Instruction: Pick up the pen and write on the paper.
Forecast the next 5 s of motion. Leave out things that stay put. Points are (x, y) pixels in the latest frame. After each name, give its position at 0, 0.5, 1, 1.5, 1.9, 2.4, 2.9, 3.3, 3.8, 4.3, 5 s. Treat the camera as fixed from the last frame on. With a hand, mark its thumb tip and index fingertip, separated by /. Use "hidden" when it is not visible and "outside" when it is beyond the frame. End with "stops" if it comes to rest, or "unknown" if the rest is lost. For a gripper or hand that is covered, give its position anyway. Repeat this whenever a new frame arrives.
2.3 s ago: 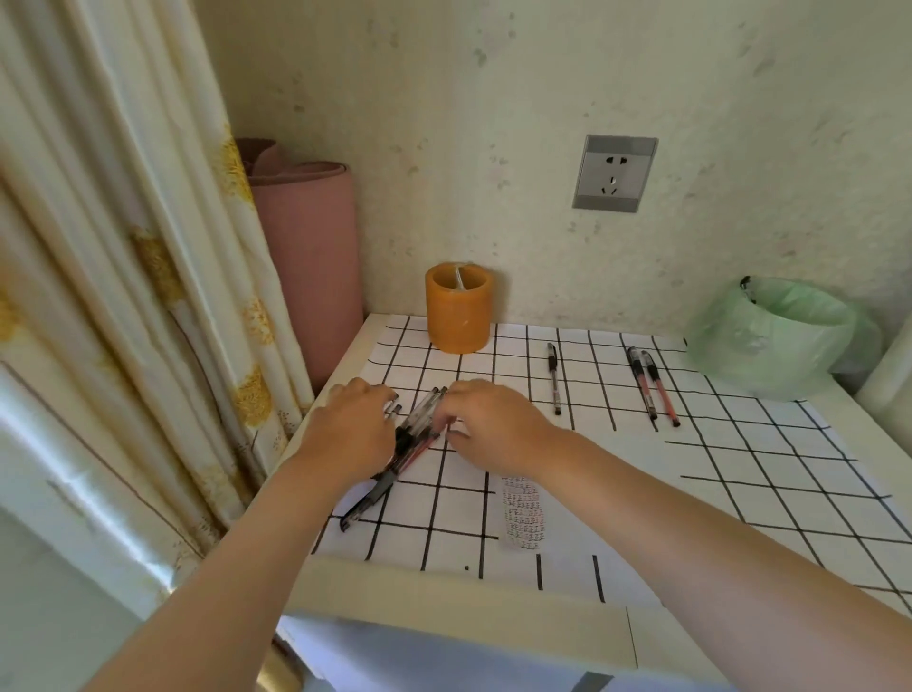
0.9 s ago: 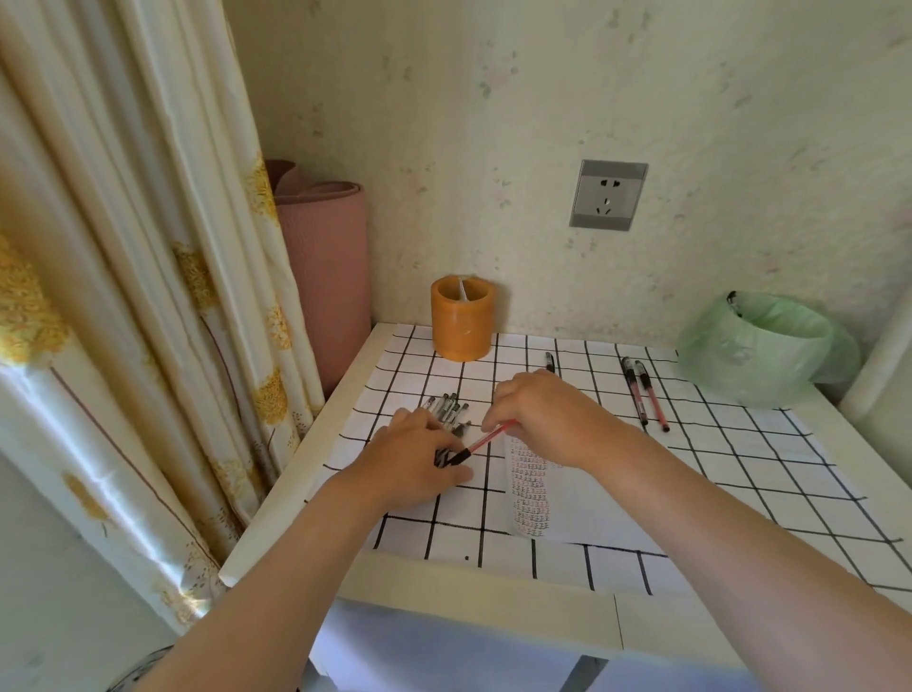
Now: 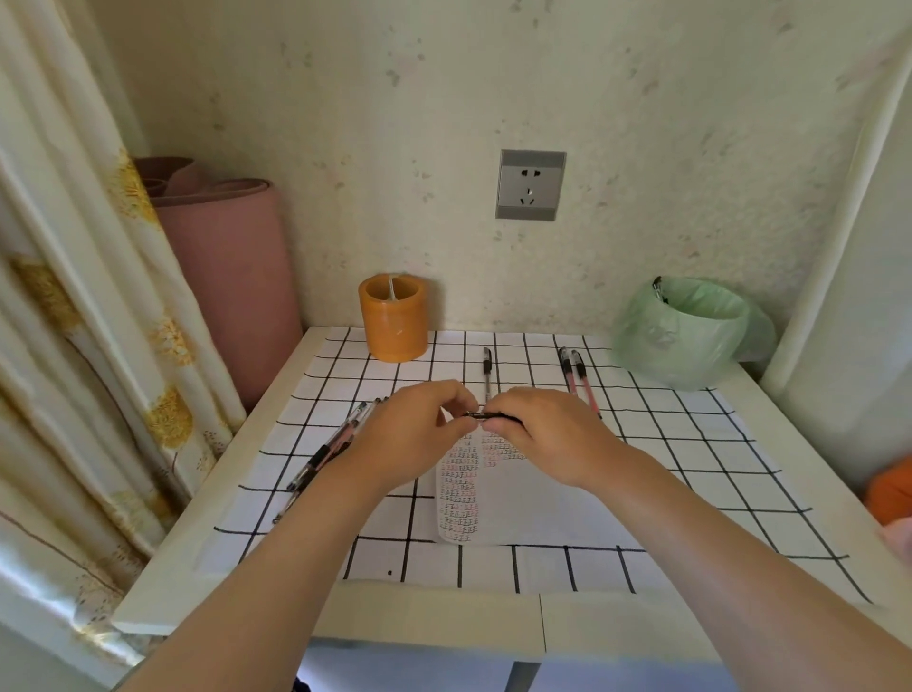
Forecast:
red pen with black grip: (497, 417) (521, 420) (555, 440) (541, 421) (541, 432) (537, 444) (539, 444) (538, 447) (539, 448) (538, 447) (534, 410)
left hand: (476, 420)/(479, 413) (492, 416)/(496, 416) (484, 463)/(490, 426) (480, 493)/(482, 438) (482, 488)/(484, 435) (488, 491)/(493, 442) (488, 491)/(493, 442) (487, 492)/(492, 442) (488, 491)/(493, 440) (488, 493)/(491, 442) (457, 471)/(458, 457)
right hand: (486, 420)/(483, 420) (502, 419)/(500, 422) (541, 409)/(514, 410) (504, 445)/(491, 440) (494, 456)/(502, 454) (491, 464)/(504, 462) (494, 463)/(506, 462) (495, 466)/(508, 464) (495, 469)/(506, 466) (497, 471)/(507, 466) (513, 412)/(497, 387)

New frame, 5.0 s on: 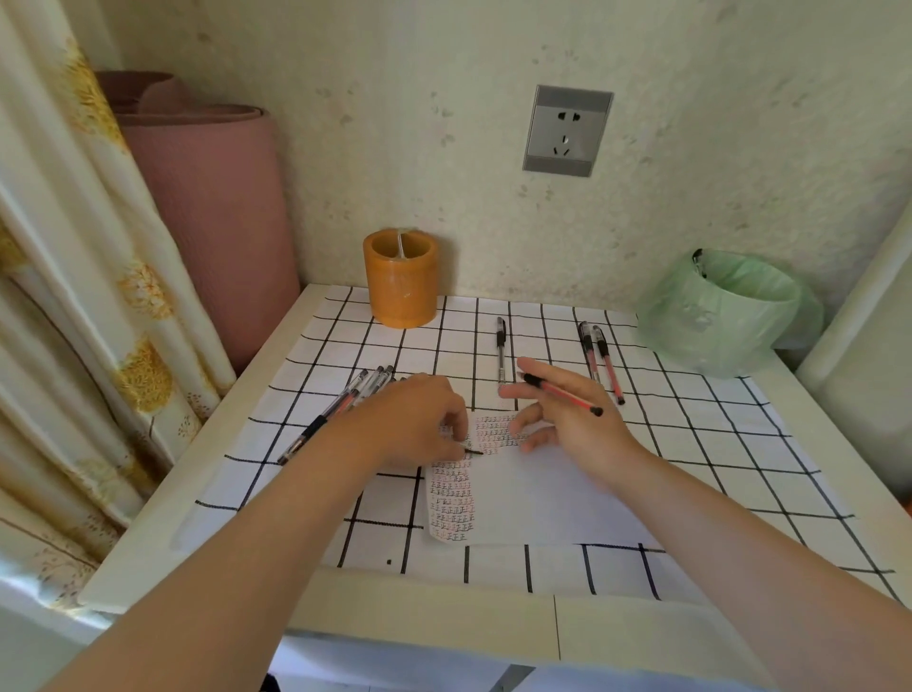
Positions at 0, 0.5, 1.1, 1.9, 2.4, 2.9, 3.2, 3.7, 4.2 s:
red pen with black grip: (559, 391) (530, 396) (518, 408) (529, 429) (542, 376) (640, 350) (630, 357) (623, 363) (623, 363)
grey retractable pen: hidden hidden hidden hidden hidden (384, 443) (384, 443) (373, 455) (361, 467)
left hand: (465, 451)/(467, 437) (458, 412)/(460, 398) (471, 419)/(473, 408) (525, 431)/(516, 439) (504, 347)/(496, 334) (559, 467)/(554, 405) (558, 466)/(555, 404) (461, 412)/(460, 378) (369, 475)/(365, 446)
right hand: (531, 391)/(515, 363) (521, 401)/(521, 372) (511, 413)/(497, 403) (480, 448)/(547, 448) (578, 398)/(557, 384) (653, 386)/(646, 382) (634, 378)/(645, 398) (497, 393)/(480, 384) (400, 431)/(378, 429)

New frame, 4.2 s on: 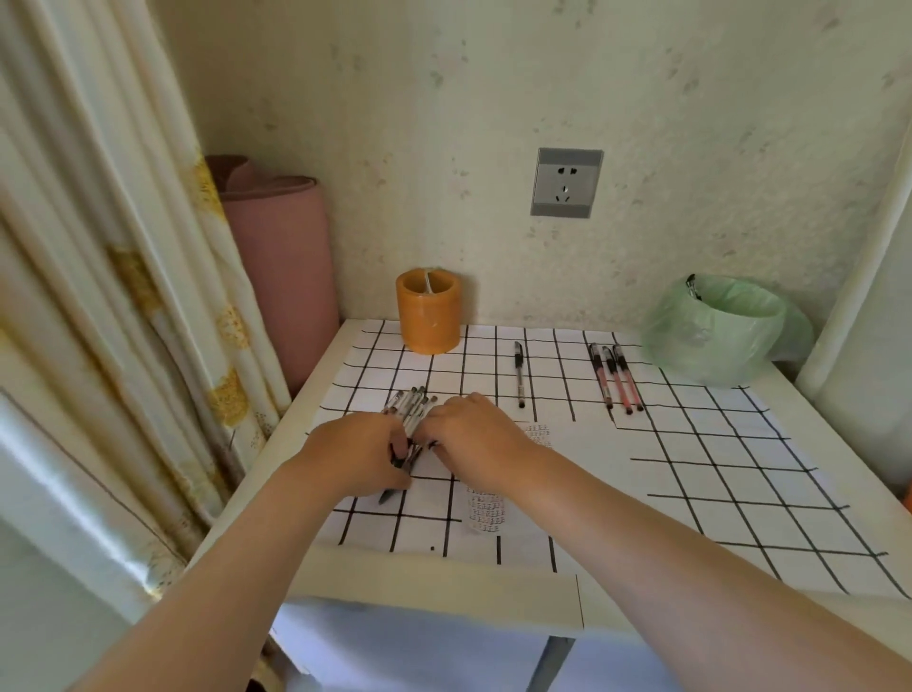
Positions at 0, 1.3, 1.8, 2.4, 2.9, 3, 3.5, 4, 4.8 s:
grey retractable pen: (403, 471) (541, 370) (561, 389) (585, 391) (563, 419) (562, 423) (563, 437) (563, 443) (568, 436)
white paper sheet with handwriting: (553, 478) (553, 478) (557, 489) (553, 488) (534, 493) stops
left hand: (411, 478)/(406, 452) (496, 431)/(485, 402) (530, 500)/(528, 432) (503, 474)/(502, 420) (467, 436)/(492, 417) (473, 438)/(499, 423) (507, 487)/(519, 443) stops
right hand: (435, 440)/(416, 438) (569, 311)/(549, 351) (538, 346)/(535, 357) (542, 395)/(538, 408) (519, 440)/(520, 436) (521, 446)/(524, 441) (518, 456)/(532, 455) (518, 462)/(529, 459) (521, 454)/(533, 454)

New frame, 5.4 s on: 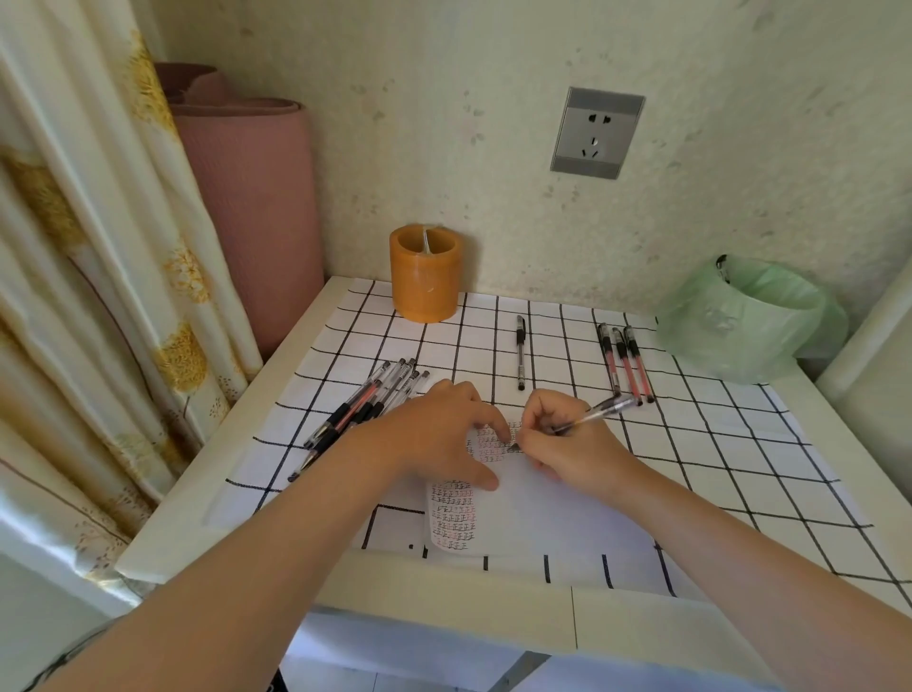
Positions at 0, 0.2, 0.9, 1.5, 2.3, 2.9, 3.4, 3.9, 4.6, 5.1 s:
grey retractable pen: (574, 422) (568, 426) (566, 440) (579, 421) (584, 388) (601, 326) (533, 362) (508, 352) stops
clear pen with black grip: (520, 352) (520, 352) (520, 352) (520, 352) (520, 352) (520, 352) (517, 345) (472, 344) stops
left hand: (501, 480)/(515, 434) (502, 482)/(514, 434) (502, 481)/(514, 433) (501, 481)/(516, 431) (483, 482)/(490, 411) (500, 392)/(504, 371) (514, 386)/(512, 374) (478, 380)/(481, 371) (386, 390)/(387, 382) (361, 414)/(377, 390)
right hand: (519, 436)/(528, 439) (515, 446)/(522, 444) (513, 454)/(526, 452) (521, 437)/(536, 438) (605, 315)/(587, 372) (589, 282)/(577, 296) (550, 377)/(526, 360) (499, 365)/(497, 352) (426, 390)/(405, 386) (385, 428)/(374, 423)

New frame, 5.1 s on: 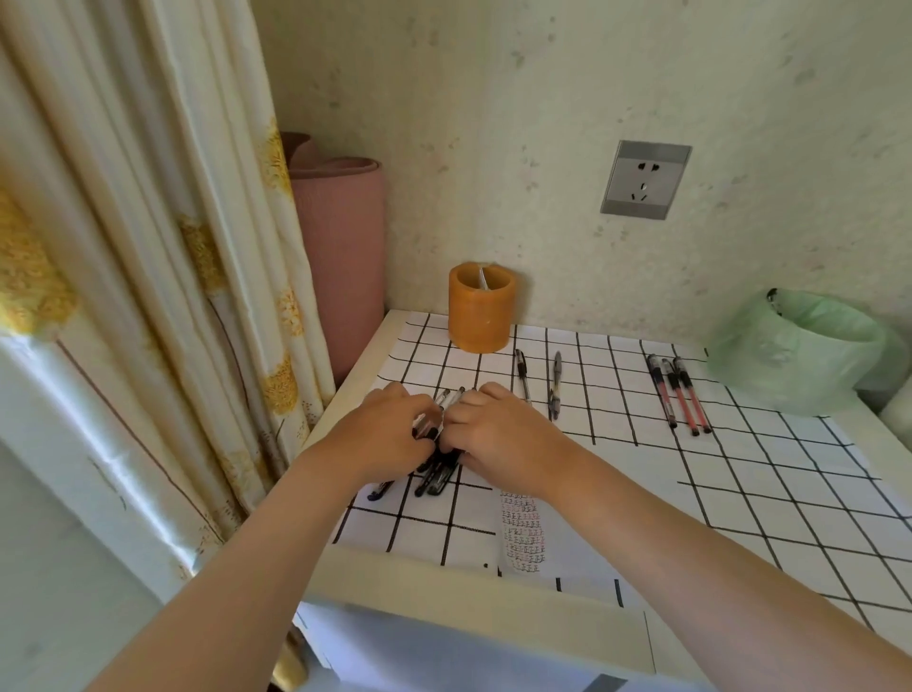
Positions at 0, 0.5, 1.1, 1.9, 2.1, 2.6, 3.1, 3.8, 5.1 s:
clear pen with black grip: hidden (450, 468) (477, 425) (578, 429) (577, 433) (602, 430) (598, 412) (613, 441) (620, 470)
left hand: (430, 438)/(444, 416) (435, 440)/(447, 419) (446, 451)/(442, 420) (556, 427)/(561, 424) (551, 433)/(553, 429) (524, 455)/(525, 447) (552, 510)/(553, 446) (547, 498)/(548, 454) (558, 503)/(562, 458)
right hand: (454, 451)/(443, 447) (463, 461)/(447, 453) (503, 422)/(473, 412) (555, 427)/(558, 432) (556, 430)/(554, 432) (599, 428)/(571, 418) (583, 430)/(569, 417) (572, 471)/(571, 466) (568, 484)/(582, 483)

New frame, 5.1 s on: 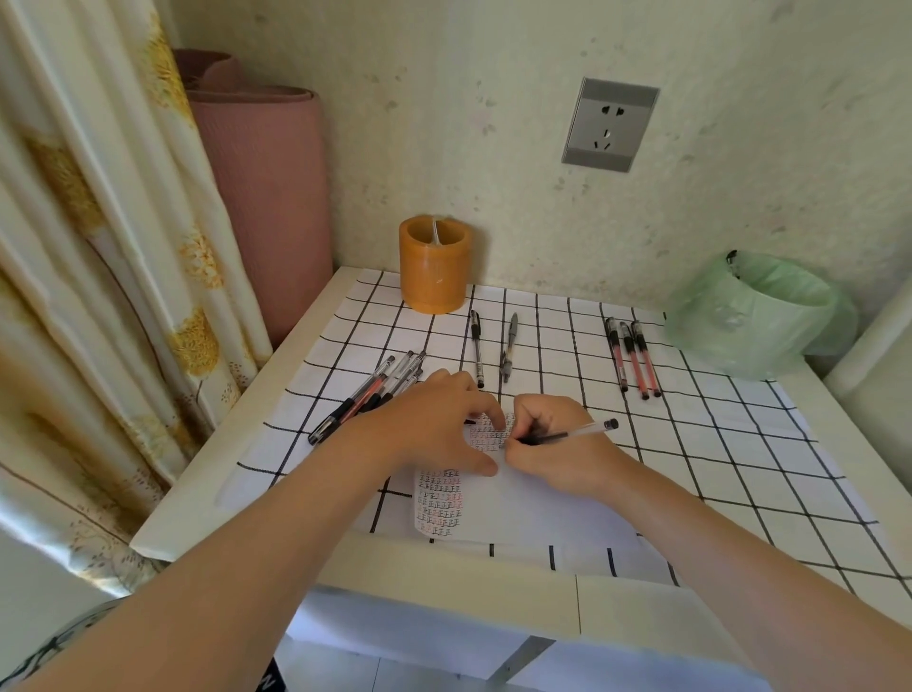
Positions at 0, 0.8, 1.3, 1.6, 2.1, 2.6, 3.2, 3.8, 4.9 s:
clear pen with black grip: (564, 434) (567, 434) (565, 432) (586, 401) (552, 400) (538, 397) (522, 409) (532, 429) (535, 347)
left hand: (500, 467)/(507, 422) (500, 468)/(507, 423) (500, 468)/(508, 422) (477, 443)/(491, 402) (464, 403)/(464, 406) (457, 395)/(470, 392) (482, 410)/(487, 411) (521, 435)/(516, 456) (482, 394)/(492, 364)
right hand: (512, 449)/(524, 447) (511, 449)/(520, 448) (513, 450)/(525, 447) (530, 398)/(524, 391) (533, 375)/(530, 337) (519, 401)/(506, 392) (511, 414)/(495, 397) (489, 448)/(551, 446) (539, 369)/(539, 370)

